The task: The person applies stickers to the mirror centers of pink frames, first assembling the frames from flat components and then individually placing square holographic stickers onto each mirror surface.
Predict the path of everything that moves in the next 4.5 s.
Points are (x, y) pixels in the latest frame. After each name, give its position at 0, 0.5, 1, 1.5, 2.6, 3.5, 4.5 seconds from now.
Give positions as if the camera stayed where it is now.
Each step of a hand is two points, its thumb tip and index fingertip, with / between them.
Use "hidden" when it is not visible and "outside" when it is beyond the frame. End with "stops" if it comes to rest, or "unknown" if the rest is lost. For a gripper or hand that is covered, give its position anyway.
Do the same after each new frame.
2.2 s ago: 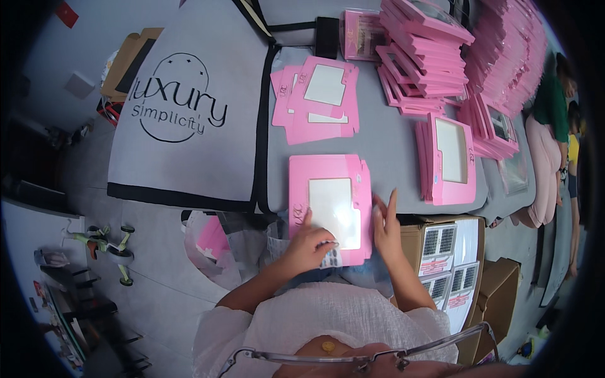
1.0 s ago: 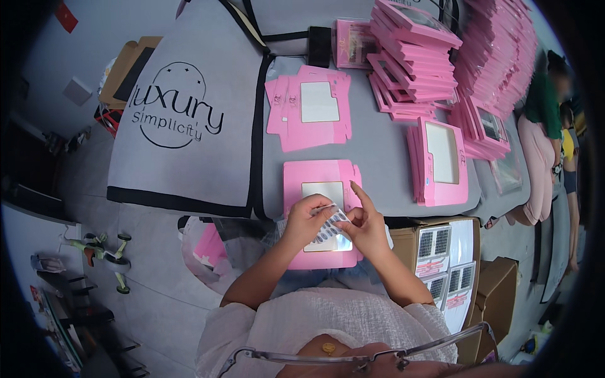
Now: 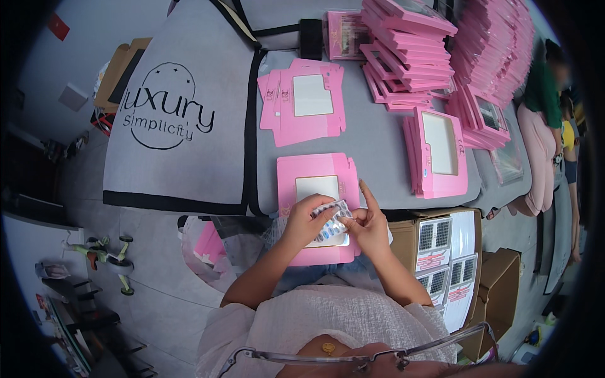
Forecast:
holographic sticker sheet: (333, 221) (334, 222) (329, 221) (332, 221) (334, 248) (318, 207) (330, 217)
flat pink window frame: (318, 206) (318, 206) (318, 206) (318, 206) (325, 213) (315, 112) (315, 112)
small holographic sticker: hidden (343, 205) (353, 182) (348, 174) (328, 85) stops
left hand: (334, 209)/(333, 204) (335, 212)/(332, 209) (331, 206)/(327, 203) (334, 207)/(329, 205) (338, 240)/(336, 236) (317, 195)/(314, 193) (330, 205)/(326, 203)
right hand: (341, 220)/(361, 184) (347, 208)/(369, 169) (353, 180)/(371, 157) (349, 173)/(366, 158) (361, 211)/(379, 184) (333, 200)/(341, 162) (355, 174)/(375, 157)

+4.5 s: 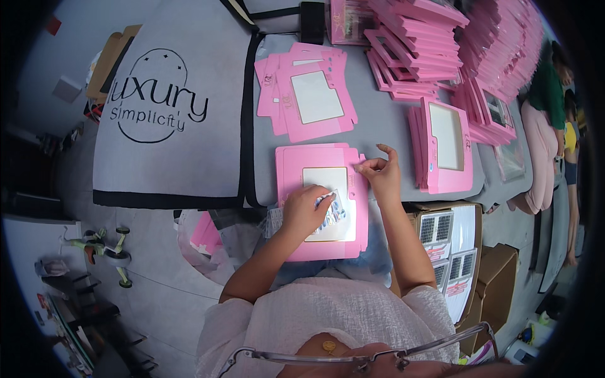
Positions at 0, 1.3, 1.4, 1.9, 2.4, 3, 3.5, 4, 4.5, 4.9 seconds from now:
holographic sticker sheet: (331, 211) (342, 220) (342, 220) (334, 228) (322, 247) (309, 193) (323, 201) (331, 202) stops
flat pink window frame: (322, 200) (322, 200) (322, 200) (322, 200) (327, 206) (316, 90) stops
small holographic sticker: (356, 166) (355, 166) (355, 166) (333, 64) stops
small holographic sticker: hidden hidden hidden hidden hidden hidden hidden (347, 198) (351, 166) (349, 166)
left hand: (331, 198)/(326, 195) (344, 207)/(339, 203) (343, 207)/(340, 202) (339, 215)/(336, 214) (326, 235)/(329, 233) (305, 178)/(304, 175) (324, 189)/(321, 183) stops
right hand: (357, 165)/(378, 148) (356, 165)/(381, 145) (356, 165)/(380, 144) (355, 160)/(380, 134) (367, 210)/(390, 179) (350, 137)/(364, 105) (340, 201)/(357, 161) (350, 199)/(367, 162) (353, 166)/(372, 148) (350, 165)/(371, 148)

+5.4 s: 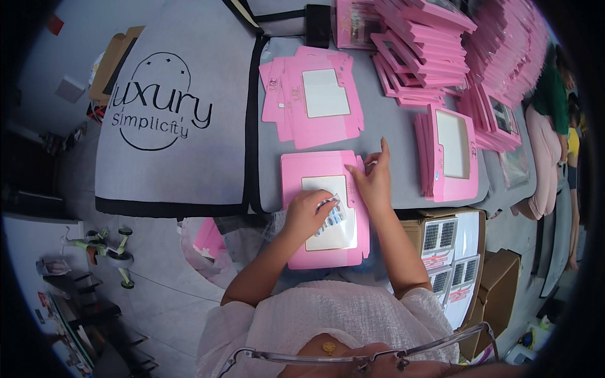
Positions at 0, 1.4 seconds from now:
right hand: (352, 165)/(385, 139) (329, 214)/(347, 169)

